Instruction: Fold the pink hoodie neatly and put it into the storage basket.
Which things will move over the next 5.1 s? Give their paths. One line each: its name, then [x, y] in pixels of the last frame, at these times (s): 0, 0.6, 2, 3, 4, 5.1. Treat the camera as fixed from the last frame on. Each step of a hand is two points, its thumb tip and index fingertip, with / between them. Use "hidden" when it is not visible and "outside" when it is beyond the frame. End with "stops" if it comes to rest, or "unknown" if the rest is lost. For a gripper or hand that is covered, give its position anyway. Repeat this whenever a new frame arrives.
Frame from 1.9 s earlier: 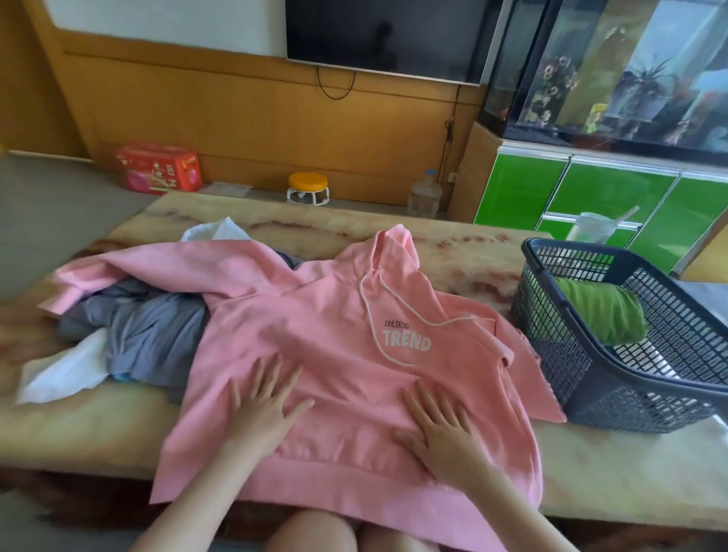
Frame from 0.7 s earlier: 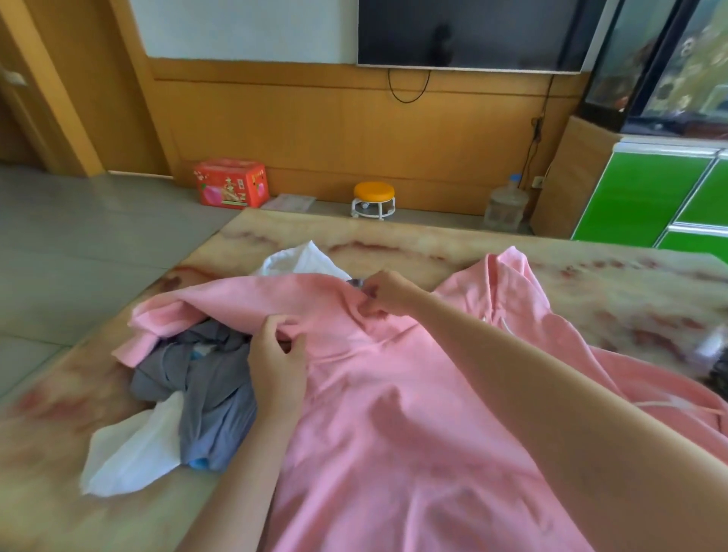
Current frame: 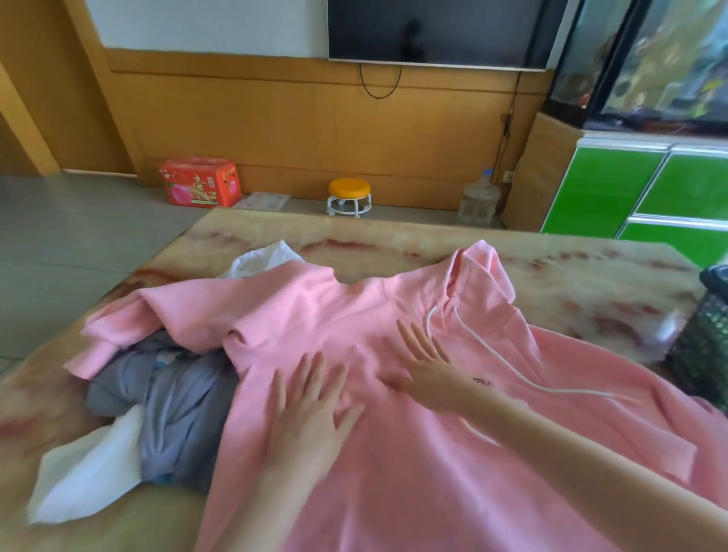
pink hoodie: [392, 438] [400, 435] [437, 420] [432, 426] [460, 460] [456, 442]
left hand: [359, 401]/[339, 378] [488, 428]/[449, 369] [423, 322]/[416, 302] [388, 438]/[405, 409] [443, 447]/[477, 423] [658, 469]/[618, 437]
right hand: [384, 376]/[383, 328] [561, 351]/[557, 348] [519, 328]/[525, 328] [490, 464]/[473, 434] [633, 478]/[597, 456] [623, 361]/[612, 328]

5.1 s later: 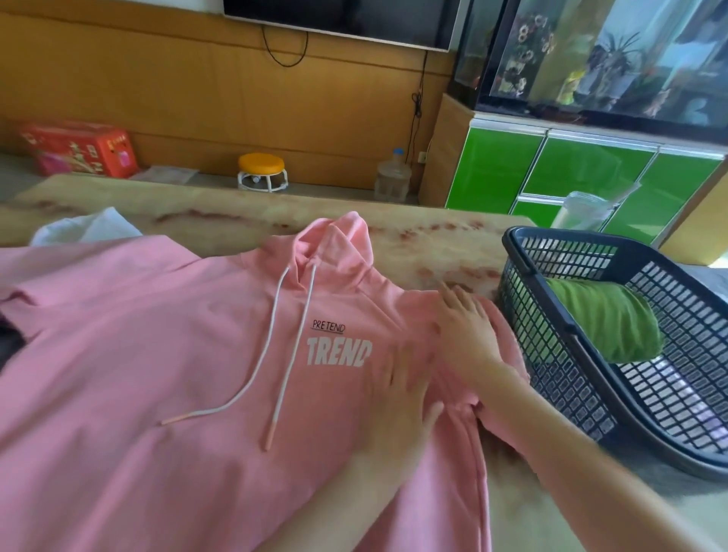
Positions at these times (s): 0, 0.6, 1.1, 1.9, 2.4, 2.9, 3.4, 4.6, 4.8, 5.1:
pink hoodie: [256, 410] [271, 409] [255, 375] [250, 353] [259, 349] [238, 342] [242, 403] [242, 408] [242, 408] [240, 386]
left hand: [440, 414]/[425, 389] [354, 356]/[334, 321] [308, 350]/[299, 308] [305, 359]/[292, 319] [305, 353]/[287, 304] [298, 340]/[278, 304] [243, 349]/[244, 326] [97, 320]/[99, 295] outside outside
right hand: [435, 318]/[432, 289] [354, 346]/[354, 318] [349, 246]/[357, 240] [312, 228]/[331, 232] [330, 190]/[330, 184] [290, 219]/[305, 222] [259, 439]/[232, 426] [228, 351]/[246, 317] [121, 327]/[143, 292] [16, 340]/[5, 301]

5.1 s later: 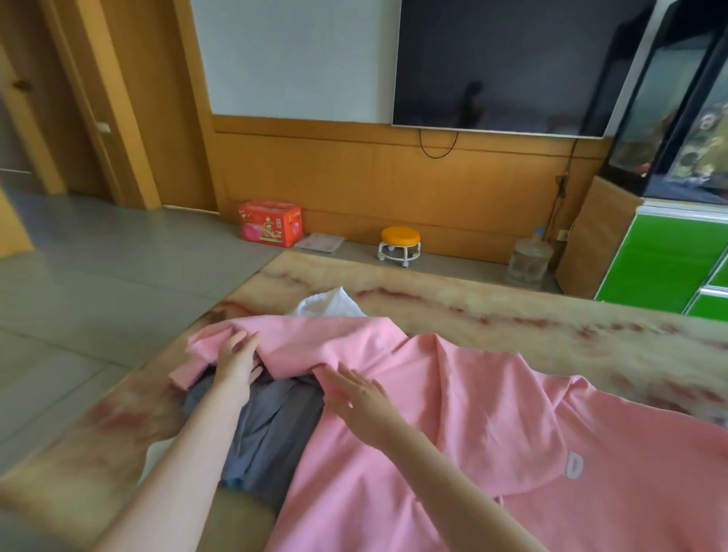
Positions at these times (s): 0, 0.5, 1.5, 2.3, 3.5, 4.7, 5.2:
pink hoodie: [466, 467] [472, 441] [489, 454] [498, 472] [478, 454] [492, 461] [492, 475]
left hand: [261, 335]/[250, 330] [256, 319]/[250, 330] [437, 435]/[456, 421] [483, 455]/[467, 420] [355, 395]/[342, 383] [431, 343]/[424, 327] [475, 423]/[446, 370]
right hand: [329, 393]/[320, 362] [339, 398]/[336, 397] [492, 375]/[488, 372] [627, 456]/[612, 436] [500, 387]/[502, 379] [585, 401]/[588, 379] [591, 462]/[572, 410]

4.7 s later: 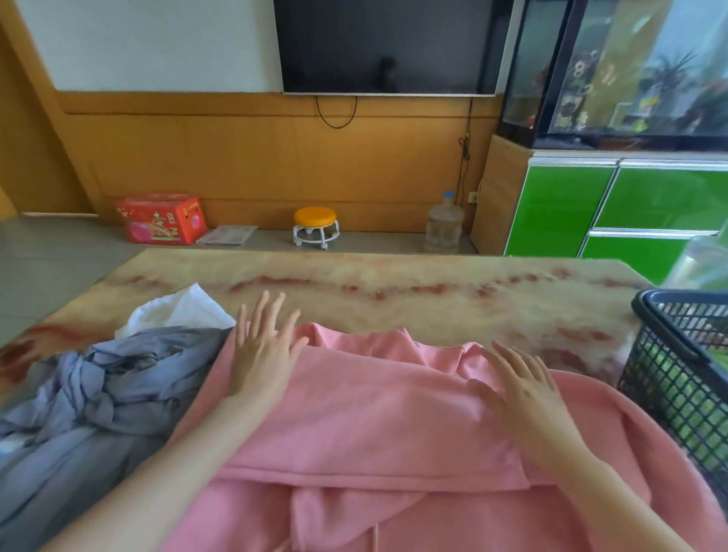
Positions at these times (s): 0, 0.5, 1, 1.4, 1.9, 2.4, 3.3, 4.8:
pink hoodie: [387, 467] [383, 488] [383, 488] [383, 488] [380, 493] [380, 492] [382, 501] [366, 520]
left hand: [300, 339]/[292, 320] [341, 438]/[320, 369] [307, 412]/[280, 405] [267, 433]/[235, 421] [215, 420]/[221, 390] [179, 392]/[203, 371] [416, 403]/[409, 372] [484, 451]/[489, 444]
right hand: [472, 379]/[479, 349] [470, 466]/[461, 392] [468, 481]/[462, 406] [440, 458]/[458, 405] [514, 435]/[502, 394] [517, 423]/[502, 424] [607, 516]/[589, 475] [640, 531]/[603, 446]

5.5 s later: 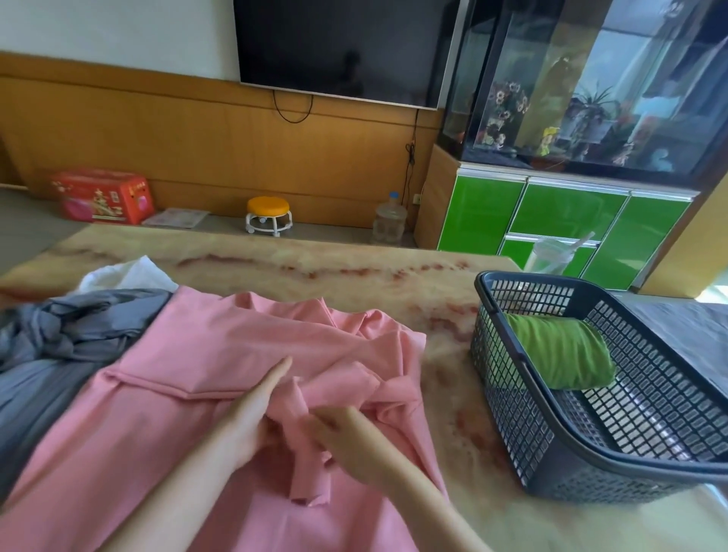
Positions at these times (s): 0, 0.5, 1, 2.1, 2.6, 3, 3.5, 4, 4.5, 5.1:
pink hoodie: [250, 427] [254, 427] [259, 426] [274, 416] [263, 409] stops
left hand: [296, 361]/[309, 381] [236, 414]/[258, 372] [237, 403]/[235, 398] [245, 319]/[239, 320] [279, 345]/[281, 337] [355, 381]/[356, 353] [368, 391]/[369, 353] [355, 395]/[353, 353] [326, 380]/[314, 344] [285, 355]/[267, 327]
right hand: [310, 420]/[301, 442] [389, 372]/[367, 360] [387, 424]/[383, 394] [383, 341]/[387, 337] [377, 383]/[379, 355] [403, 428]/[403, 423] [430, 432]/[411, 387] [380, 384]/[389, 356] [363, 376]/[383, 348] [365, 359]/[383, 335]

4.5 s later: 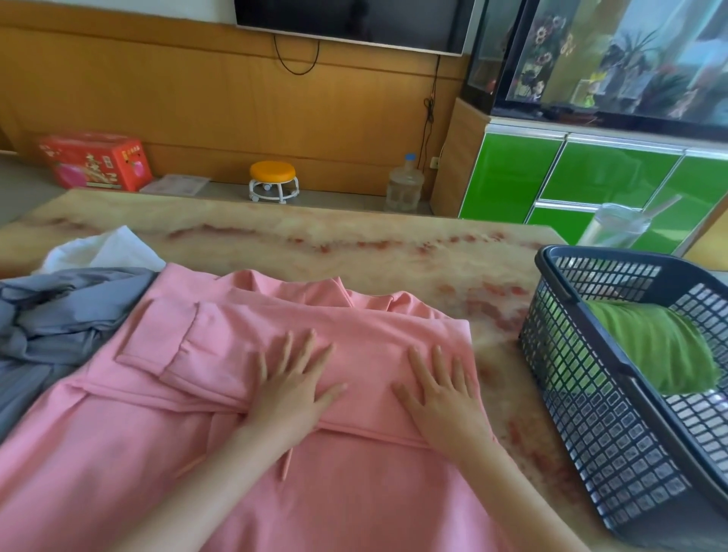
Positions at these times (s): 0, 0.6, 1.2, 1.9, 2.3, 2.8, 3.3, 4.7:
pink hoodie: [279, 421] [279, 421] [288, 431] [303, 410] [328, 419] [361, 415] [355, 407] outside
left hand: [349, 389]/[331, 335] [296, 350]/[274, 314] [115, 362]/[80, 361] [155, 361]/[118, 385] [300, 376]/[309, 358] [309, 385]/[310, 356] [327, 424]/[305, 383] outside
right hand: [395, 378]/[416, 342] [394, 354]/[414, 324] [188, 320]/[204, 318] [159, 311]/[184, 304] [318, 309]/[307, 305] [362, 341]/[378, 292] [313, 315]/[329, 277] outside/[342, 546]

